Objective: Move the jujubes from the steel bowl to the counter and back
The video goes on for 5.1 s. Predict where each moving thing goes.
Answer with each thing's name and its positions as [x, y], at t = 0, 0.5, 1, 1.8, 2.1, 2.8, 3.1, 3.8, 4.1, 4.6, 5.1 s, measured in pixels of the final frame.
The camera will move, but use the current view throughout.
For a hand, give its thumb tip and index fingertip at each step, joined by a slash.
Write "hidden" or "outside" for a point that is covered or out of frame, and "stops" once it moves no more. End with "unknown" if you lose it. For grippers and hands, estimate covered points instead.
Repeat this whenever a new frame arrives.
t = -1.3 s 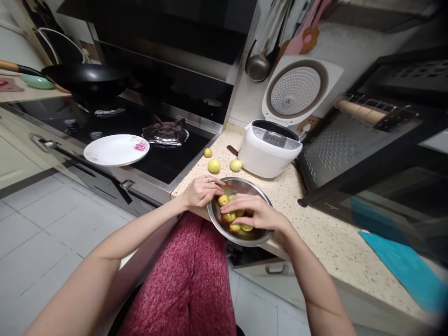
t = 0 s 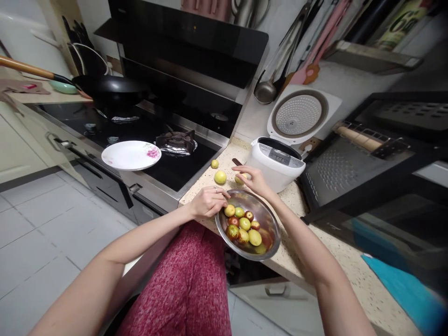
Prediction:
steel bowl: [247, 224] [241, 216] stops
large yellow-green jujube: [221, 177] [221, 177] [221, 177] [221, 177] [221, 177] [221, 177] [221, 177] [222, 176] [221, 175] [225, 174] [230, 198]
small yellow jujube: [214, 163] [213, 164] [217, 165] [243, 196] [239, 206] [234, 207] stops
left hand: [224, 203]/[228, 209] [217, 202]/[217, 208] [218, 203]/[218, 208] [216, 203]/[224, 205] [215, 202]/[223, 206] [215, 201]/[222, 207] [215, 200]/[224, 204] [222, 183]/[229, 175] [222, 183]/[229, 180] [225, 183]/[228, 170] [230, 204]/[237, 194]
right hand: [236, 174]/[230, 171] [217, 168]/[210, 163] [220, 167]/[214, 165] [243, 203]/[239, 192] [241, 212]/[235, 201] [245, 201]/[236, 198] [243, 203]/[235, 201] [243, 200]/[235, 200] stops

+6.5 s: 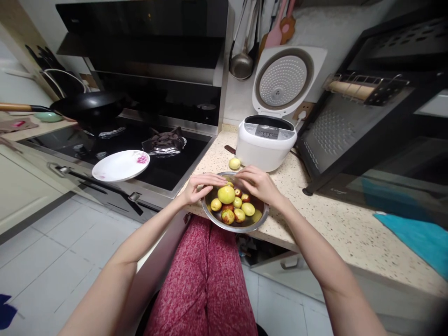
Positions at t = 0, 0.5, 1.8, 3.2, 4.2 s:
steel bowl: [234, 202] [233, 202] [233, 202] [234, 203] [237, 190]
large pale yellow jujube: [234, 163] [233, 163] [244, 196] [242, 202] [209, 173]
left hand: [214, 188]/[226, 186] [210, 185]/[221, 182] [212, 189]/[224, 188] [211, 191]/[224, 187] [228, 207]/[242, 199]
right hand: [241, 179]/[234, 179] [235, 167]/[229, 162] [247, 206]/[240, 191] [248, 191]/[244, 187] [256, 180]/[260, 182]

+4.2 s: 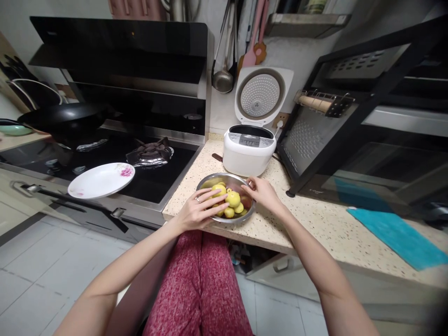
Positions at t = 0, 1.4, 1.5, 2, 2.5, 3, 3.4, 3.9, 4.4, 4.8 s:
steel bowl: [225, 198] [218, 174] [218, 173] [222, 170] [226, 170] [237, 173] [262, 180] [237, 224] [230, 222] [230, 222]
left hand: [217, 215]/[230, 206] [215, 190]/[201, 168] [214, 190]/[201, 169] [216, 194]/[202, 168] [217, 196]/[208, 170] [219, 201]/[218, 178] [223, 207]/[226, 184] [201, 203]/[213, 178] [202, 226]/[223, 212] [203, 243]/[223, 219]
right hand: [243, 186]/[247, 188] [228, 159]/[234, 161] [229, 158]/[234, 160] [232, 154]/[235, 157] [232, 152]/[235, 156] [242, 157]/[243, 160] [279, 166]/[291, 173] [253, 202]/[270, 211] [243, 202]/[250, 208] [229, 183]/[231, 185]

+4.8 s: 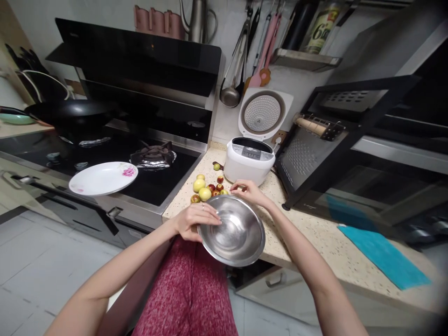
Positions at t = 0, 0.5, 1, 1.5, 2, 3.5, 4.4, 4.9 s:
small yellow jujube: hidden [226, 193] [226, 193] [226, 193] hidden [225, 196] [233, 227] [233, 227]
yellow-green jujube: hidden hidden [241, 188] [232, 213] [231, 219] [237, 220] stops
left hand: [204, 249]/[224, 227] [197, 266]/[208, 236] [199, 264]/[203, 236] [203, 264]/[210, 235] [202, 261]/[208, 234] [197, 252]/[202, 238] [198, 257]/[202, 239] [200, 256]/[203, 238]
right hand: [231, 192]/[232, 194] [232, 205]/[225, 203] [238, 196]/[233, 187] [231, 220]/[223, 212] [229, 225]/[220, 217] [225, 200]/[219, 194] [235, 233]/[224, 228] [234, 234]/[223, 227]

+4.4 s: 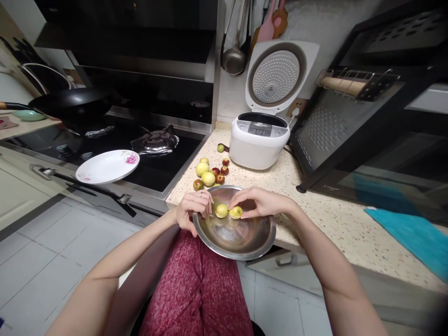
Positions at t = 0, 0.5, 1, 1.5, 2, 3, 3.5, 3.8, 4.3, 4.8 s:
steel bowl: [234, 222] [234, 222] [240, 223] [246, 217] [246, 218] [241, 220] stops
small yellow jujube: [236, 212] [236, 213] [249, 214] stops
yellow jujube with brown spots: [220, 179] [220, 179] [220, 179] [220, 179] [220, 179] [219, 191] [226, 209] [225, 210] stops
left hand: [196, 244]/[204, 224] [197, 243]/[204, 223] [205, 250]/[211, 228] [212, 227]/[226, 206] [215, 197]/[224, 184] [221, 199]/[222, 186] [227, 216]/[230, 209] [224, 214]/[228, 210] [202, 186]/[203, 180] [202, 183]/[205, 178]
right hand: [239, 218]/[227, 212] [238, 219]/[225, 212] [236, 179]/[233, 180] [237, 185]/[232, 181] [238, 188]/[233, 188] stops

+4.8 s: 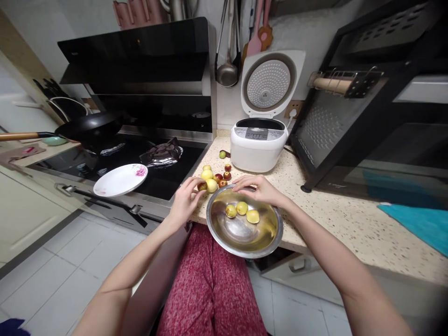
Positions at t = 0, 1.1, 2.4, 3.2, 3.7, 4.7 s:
steel bowl: [244, 221] [245, 221] [233, 219] stops
mottled brown-green jujube: [202, 187] [239, 215] [232, 220] stops
dark red jujube: [227, 175] [227, 175] [227, 175] [236, 169] [221, 214] [221, 226]
left hand: [205, 190]/[207, 184] [211, 224]/[224, 216] [207, 248]/[206, 225] [207, 247]/[208, 226] stops
right hand: [237, 192]/[232, 193] [242, 223]/[232, 213] [230, 178]/[222, 172] [236, 173]/[230, 170] [225, 220]/[216, 212] [228, 178]/[223, 179]

